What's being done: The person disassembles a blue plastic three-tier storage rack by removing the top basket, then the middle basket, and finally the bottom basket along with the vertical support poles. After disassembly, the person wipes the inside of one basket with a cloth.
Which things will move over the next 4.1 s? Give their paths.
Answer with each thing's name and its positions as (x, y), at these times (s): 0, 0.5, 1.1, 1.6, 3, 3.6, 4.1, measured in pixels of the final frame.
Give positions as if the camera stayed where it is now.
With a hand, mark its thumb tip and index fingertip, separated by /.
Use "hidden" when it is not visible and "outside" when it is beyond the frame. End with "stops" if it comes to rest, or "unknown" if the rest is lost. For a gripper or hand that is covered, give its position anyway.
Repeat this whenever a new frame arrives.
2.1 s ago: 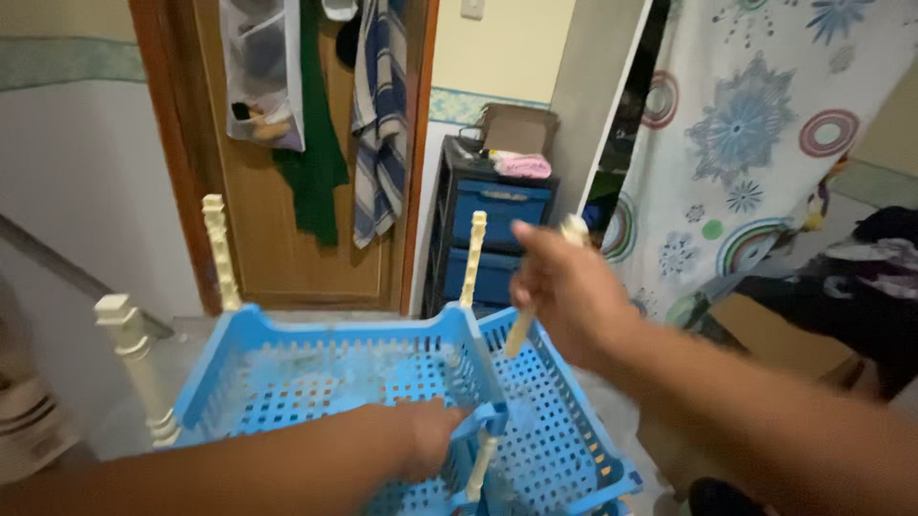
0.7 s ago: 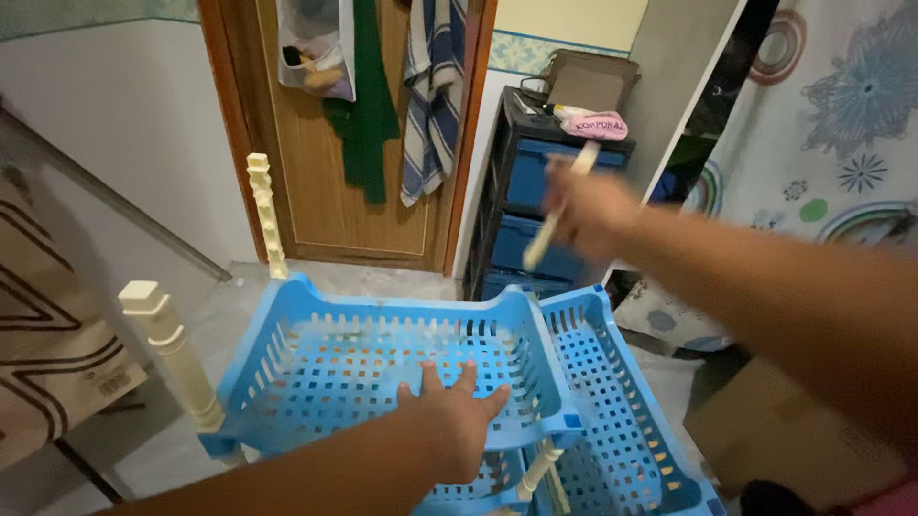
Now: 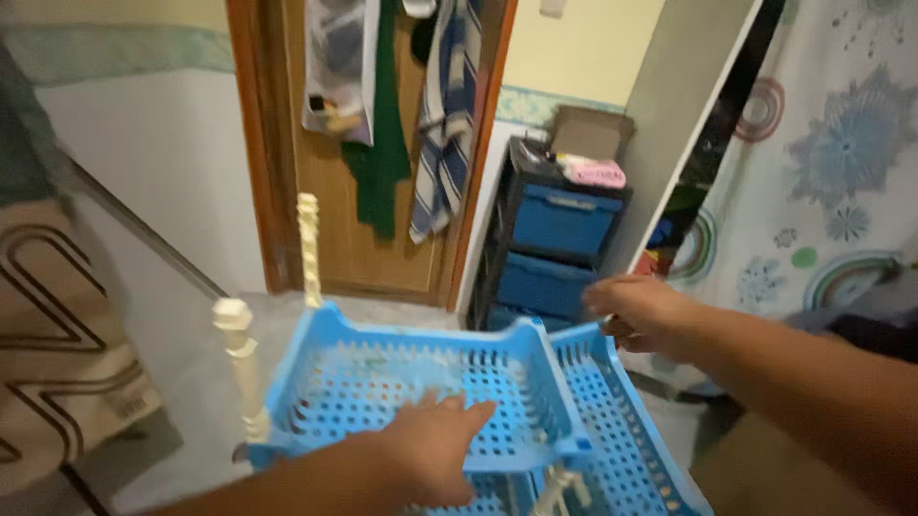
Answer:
blue plastic basket: (423, 394) (418, 452) (429, 416) (437, 414) (463, 409) (441, 410) (455, 399)
cream plastic pole: (244, 370) (247, 417) (449, 262) (641, 399) hidden hidden hidden
cream plastic pole: (310, 251) (310, 251) (310, 251) (310, 251) (396, 114) hidden hidden
cream plastic pole: hidden hidden hidden hidden (273, 501) (273, 501) outside
left hand: (461, 496)/(487, 407) (289, 508)/(301, 433) (324, 460)/(281, 373) (327, 440)/(323, 383) (339, 392)/(329, 318) (278, 377)/(294, 406) (300, 487)/(318, 472)
right hand: (587, 302)/(582, 305) (221, 382)/(249, 369) (449, 192)/(436, 221) (677, 363)/(685, 384) (401, 63)/(405, 80) (563, 337)/(545, 318) (254, 473)/(306, 406)

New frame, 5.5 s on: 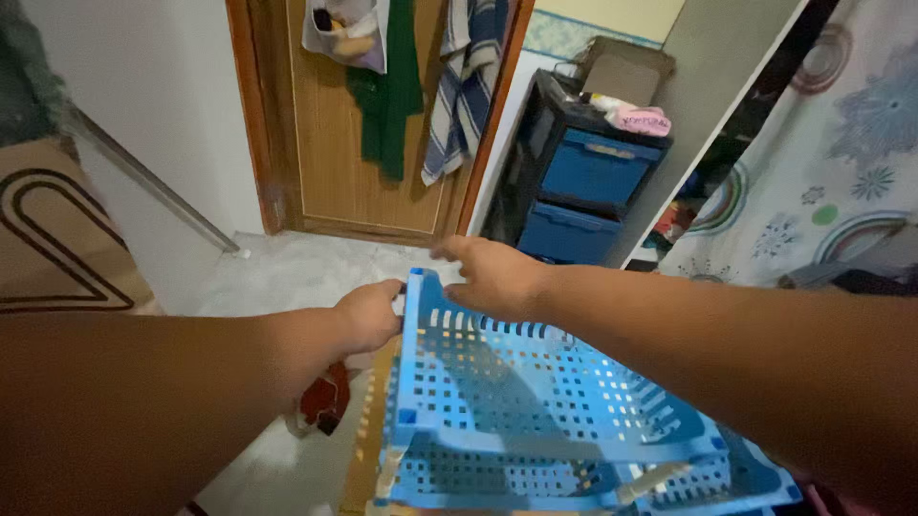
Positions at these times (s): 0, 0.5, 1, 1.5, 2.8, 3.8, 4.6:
blue plastic basket: (531, 380) (524, 392) (483, 361) (507, 411) (504, 333) (479, 323) (476, 317)
cream plastic pole: (653, 480) hidden hidden hidden (651, 446) hidden (619, 450)
left hand: (406, 328)/(403, 299) (386, 313)/(387, 312) (387, 319)/(384, 327) (402, 254)/(399, 240) (662, 328)/(645, 295) (645, 303)/(626, 277) (640, 416)/(644, 384)
right hand: (449, 298)/(437, 259) (419, 300)/(390, 269) (395, 279)/(379, 252) (666, 352)/(657, 366) (646, 332)/(628, 322) (634, 314)/(612, 316) (631, 284)/(602, 284)

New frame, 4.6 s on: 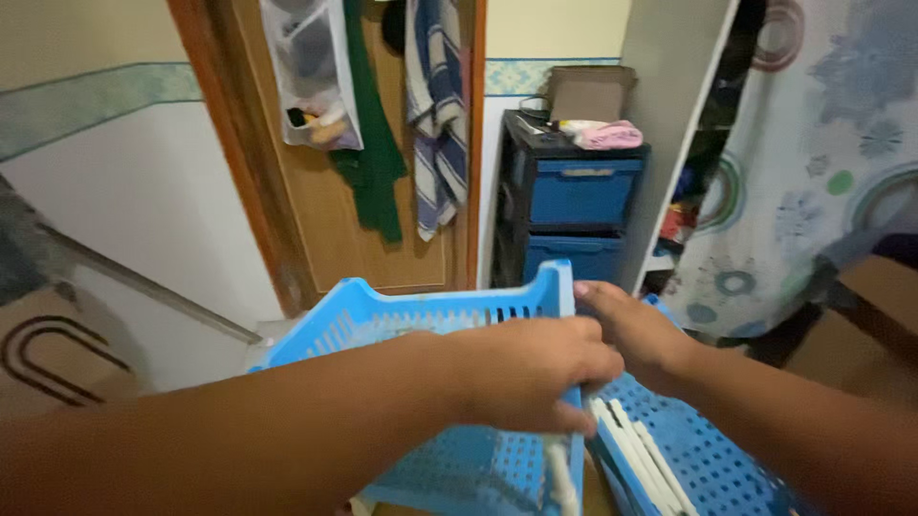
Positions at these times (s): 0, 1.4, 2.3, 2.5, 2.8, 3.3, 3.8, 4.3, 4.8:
blue plastic basket: (423, 358) (482, 411) (480, 320) (526, 318) (738, 325) (669, 429) (447, 515) stops
blue plastic basket: (452, 473) (452, 473) (452, 473) (452, 473) (452, 473) (452, 473) (443, 441) (432, 431) (379, 339)
cream plastic pole: (562, 480) (562, 480) (562, 480) (562, 480) (562, 480) (562, 480) outside (451, 464) (414, 476)
cream plastic pole: hidden (577, 416) (590, 428) (593, 431) (598, 435) (598, 435) (579, 402) (588, 410) (559, 369)
cream plastic pole: (306, 464) (306, 464) (306, 464) (306, 464) (306, 464) (306, 464) (415, 309) (449, 307) (403, 183)
cream plastic pole: outside outside outside outside outside outside (327, 365) (364, 318) (273, 215)
left hand: (581, 437)/(581, 400) (584, 339)/(553, 333) (657, 308)/(639, 270) (739, 321)/(732, 271) (617, 253)/(622, 188) (439, 427)/(435, 409) outside/(445, 511) outside (402, 417)/(403, 407)
right hand: (584, 289)/(562, 294) (574, 354)/(553, 353) (680, 347)/(613, 319) (659, 338)/(643, 340) (819, 392)/(785, 397) (776, 473)/(774, 495) (608, 446)/(603, 411) (462, 481)/(457, 482) (421, 459)/(416, 488)

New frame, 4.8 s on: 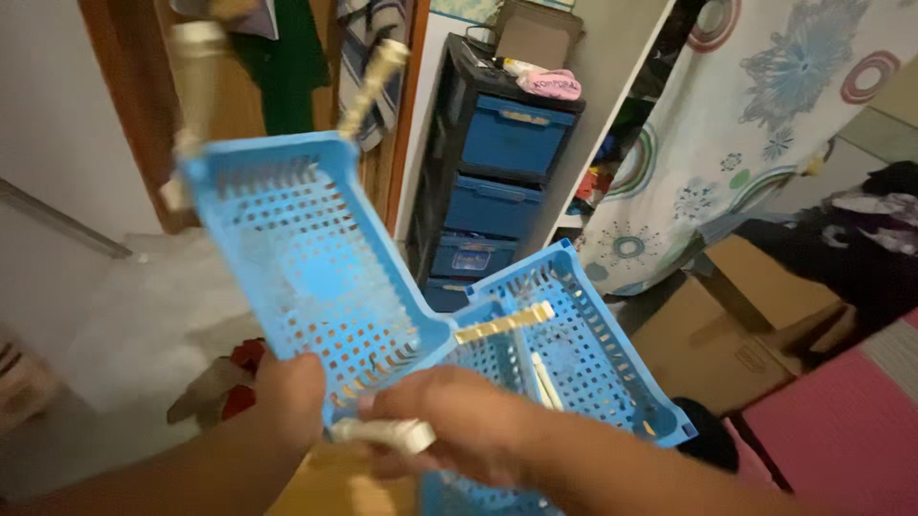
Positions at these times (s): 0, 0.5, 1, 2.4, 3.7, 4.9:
blue plastic basket: (318, 272) (401, 223) (337, 188) (286, 242) (73, 434) (49, 475)
cream plastic pole: (384, 431) (413, 402) (431, 382) (420, 441) stops
cream plastic pole: (502, 324) (534, 359) (514, 313) (473, 422) hidden hidden
cream plastic pole: (370, 89) (562, 89) (497, 18) (480, 100) (462, 424) hidden
cream plastic pole: (195, 86) (479, 20) outside outside (481, 216) (400, 443)
left hand: (325, 362)/(327, 351) (365, 295)/(353, 280) (322, 269)/(311, 256) (263, 288)/(266, 282) (158, 322)/(182, 310) (167, 300)/(199, 277)
right hand: (364, 408)/(353, 438) (380, 409)/(393, 416) (422, 408)/(435, 382) (457, 344)/(463, 339) (498, 345)/(494, 336) (479, 262)/(481, 274)

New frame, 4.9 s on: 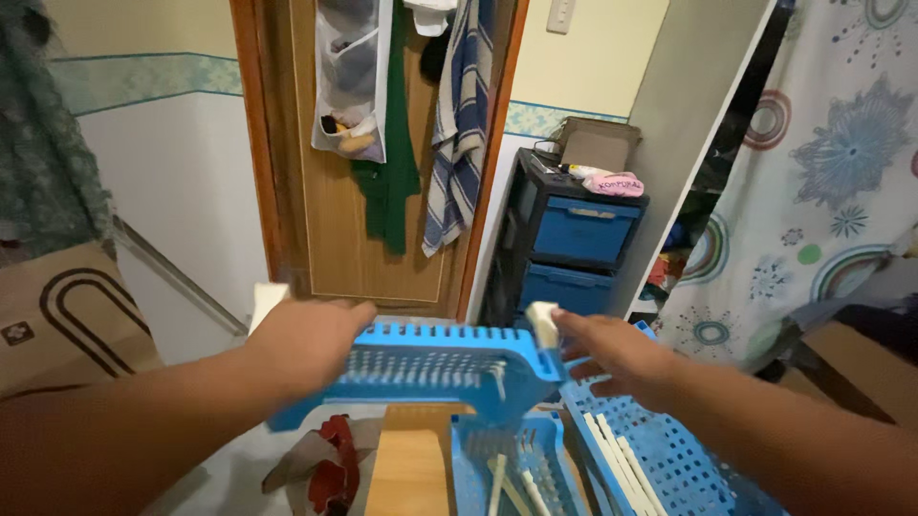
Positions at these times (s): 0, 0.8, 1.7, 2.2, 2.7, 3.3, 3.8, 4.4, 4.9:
blue plastic basket: (423, 373) (477, 304) (507, 340) (499, 371) (464, 309) (479, 296) (499, 264) (445, 256) (477, 276)
short cream plastic foot: (544, 322) (565, 358) (533, 343) (511, 334) (548, 406) hidden hidden hidden hidden
short cream plastic foot: hidden (507, 447) (483, 454) (478, 472) (480, 415) (523, 378) (488, 307) (538, 424) hidden
short cream plastic foot: (268, 302) (481, 210) (589, 243) (583, 270) (505, 202) (505, 197) (499, 382) (518, 364) (555, 414)
short cream plastic foot: hidden hidden hidden hidden (522, 290) (540, 287) (538, 292) (539, 260) (577, 308)
left hand: (336, 345)/(354, 329) (553, 316)/(546, 329) (516, 316)/(519, 335) (502, 309)/(513, 323) (437, 259)/(451, 265) (460, 224)/(472, 247) (479, 259)/(472, 273) (369, 228)/(377, 239) (367, 166)/(400, 191)
right hand: (562, 324)/(562, 337) (554, 330)/(547, 360) (510, 360)/(521, 348) (493, 340)/(505, 327) (548, 421)/(549, 397) (507, 385)/(511, 390) (485, 305)/(479, 333) (536, 389)/(535, 402) (543, 395)/(560, 420)

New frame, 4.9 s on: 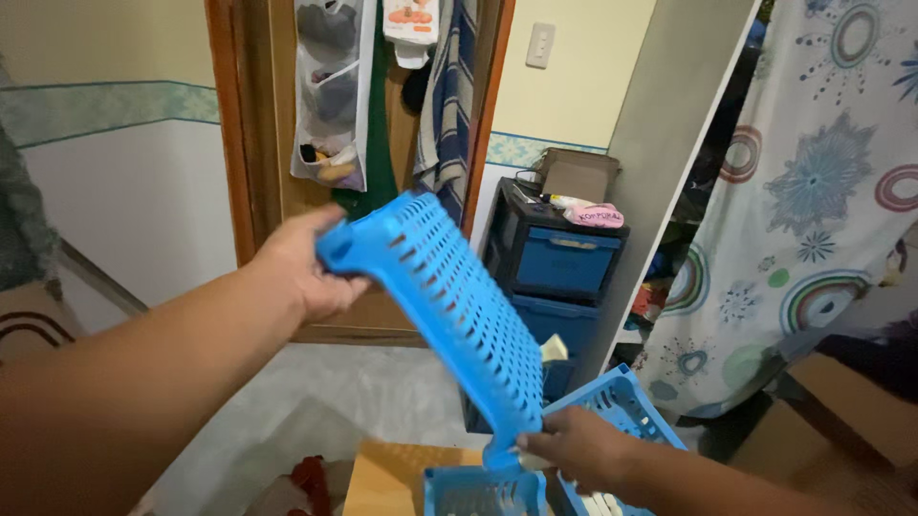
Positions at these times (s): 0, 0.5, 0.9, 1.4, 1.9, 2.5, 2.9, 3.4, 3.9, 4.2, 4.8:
blue plastic basket: (452, 315) (458, 267) (499, 248) (439, 290) (501, 267) (513, 286) (504, 284) (535, 290) (621, 364) (595, 355) (617, 360)
short cream plastic foot: (534, 459) (478, 414) (481, 408) hidden hidden hidden hidden hidden hidden hidden hidden
short cream plastic foot: (554, 348) (535, 373) (519, 394) (498, 422) (540, 424) (543, 452) (543, 469) (490, 505) stops
left hand: (339, 204)/(373, 229) (495, 339)/(479, 346) (475, 377)/(457, 364) (446, 354)/(450, 349) (491, 336)/(496, 323) (496, 355)/(503, 348) (496, 367)/(499, 361) (497, 413)/(488, 388) (509, 338)/(492, 336) (515, 348)/(522, 355) (539, 345)/(545, 358)
right hand: (521, 439)/(539, 465) (460, 428)/(486, 441) (486, 407)/(486, 430) (535, 439)/(546, 424) (521, 424)/(534, 443) (534, 454)/(544, 465) (538, 466)/(563, 499) (591, 350)/(557, 388) (633, 390)/(615, 396) (712, 382)/(665, 399) (689, 450)/(668, 455)

